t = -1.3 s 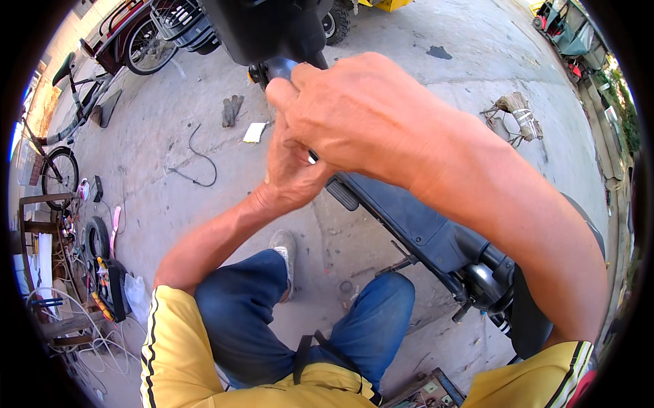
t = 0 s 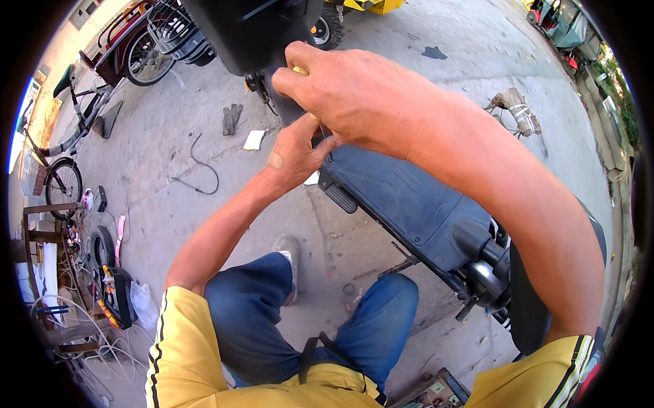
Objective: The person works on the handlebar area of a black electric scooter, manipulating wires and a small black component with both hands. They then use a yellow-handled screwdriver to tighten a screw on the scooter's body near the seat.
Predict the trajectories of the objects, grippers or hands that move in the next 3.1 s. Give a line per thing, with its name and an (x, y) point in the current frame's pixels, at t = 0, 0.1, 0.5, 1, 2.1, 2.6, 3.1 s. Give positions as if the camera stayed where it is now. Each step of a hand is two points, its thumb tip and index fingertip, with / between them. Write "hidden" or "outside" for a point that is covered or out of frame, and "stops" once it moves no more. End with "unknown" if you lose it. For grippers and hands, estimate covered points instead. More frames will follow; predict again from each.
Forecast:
yellow-handled screwdriver: (314, 115) (313, 117) (325, 104) hidden hidden hidden hidden
left hand: (338, 137)/(333, 122) (333, 141)/(330, 134) (330, 139)/(330, 137) (318, 147)/(321, 146) (343, 109)/(324, 77) (342, 118)/(334, 85) (295, 112)/(288, 97)
right hand: (333, 113)/(307, 92) (330, 110)/(305, 87) (319, 86)/(321, 72) (318, 125)/(304, 106) (325, 118)/(272, 78) (308, 119)/(281, 93) (329, 72)/(337, 65)

